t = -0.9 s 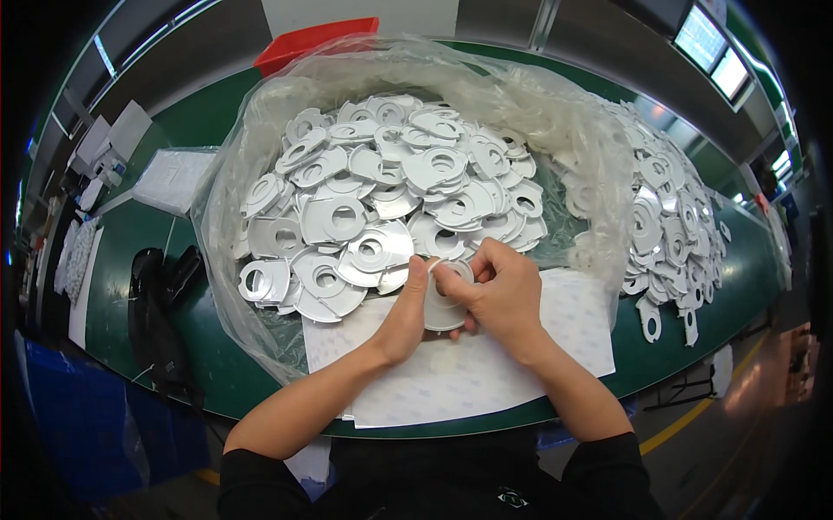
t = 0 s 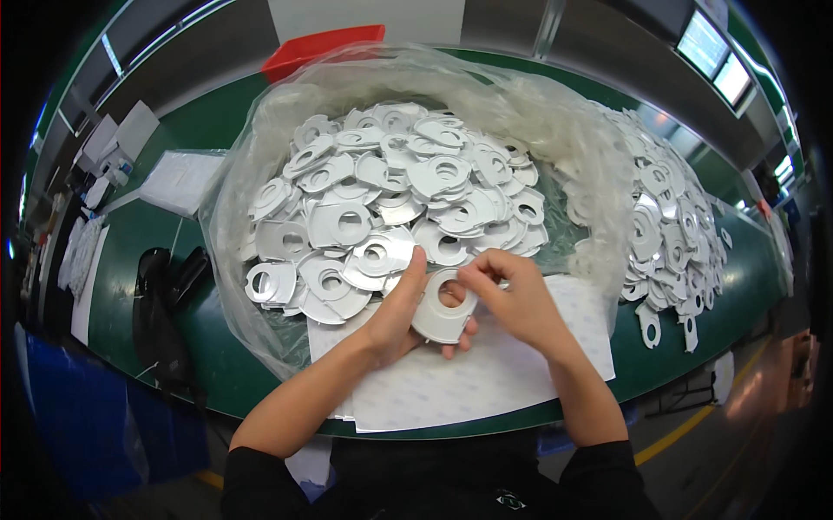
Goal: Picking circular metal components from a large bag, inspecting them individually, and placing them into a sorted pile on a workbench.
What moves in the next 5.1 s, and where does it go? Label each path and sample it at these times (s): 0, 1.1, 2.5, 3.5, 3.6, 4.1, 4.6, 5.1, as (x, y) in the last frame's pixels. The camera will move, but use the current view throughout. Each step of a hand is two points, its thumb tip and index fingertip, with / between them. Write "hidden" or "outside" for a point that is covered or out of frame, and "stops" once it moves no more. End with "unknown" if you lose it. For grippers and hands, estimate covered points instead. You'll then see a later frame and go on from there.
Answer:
silver metal plate with round hole: hidden (394, 232) (437, 291) (433, 283) stops
translucent adhesive ring: hidden hidden (498, 218) (435, 269) stops
left hand: (409, 244)/(468, 293) (401, 244)/(393, 237) (418, 248)/(447, 280) (397, 246)/(448, 275) (398, 247)/(448, 275) (397, 246)/(449, 275) (430, 261)/(451, 279) (433, 278)/(445, 267)
right hand: (466, 273)/(470, 283) (396, 406)/(378, 387) (516, 225)/(508, 233) (456, 269)/(456, 274) (456, 270)/(456, 274) (454, 271)/(455, 274) (451, 273)/(453, 277) (456, 271)/(450, 268)

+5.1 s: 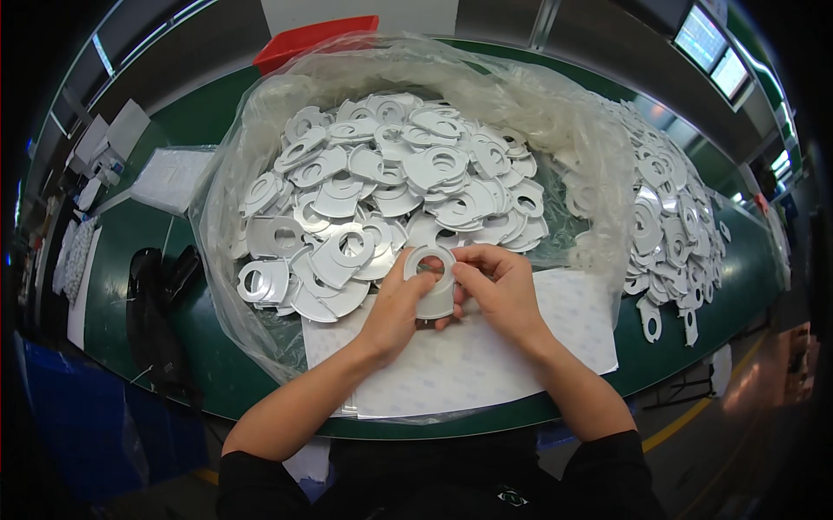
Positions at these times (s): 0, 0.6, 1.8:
silver metal plate with round hole: (431, 282) (443, 294) hidden
translucent adhesive ring: (429, 268) (447, 281) hidden
left hand: (431, 274)/(443, 262) (425, 256)/(456, 260) (385, 244)/(379, 207)
right hand: (456, 266)/(449, 263) (450, 264)/(471, 280) (667, 188)/(662, 175)

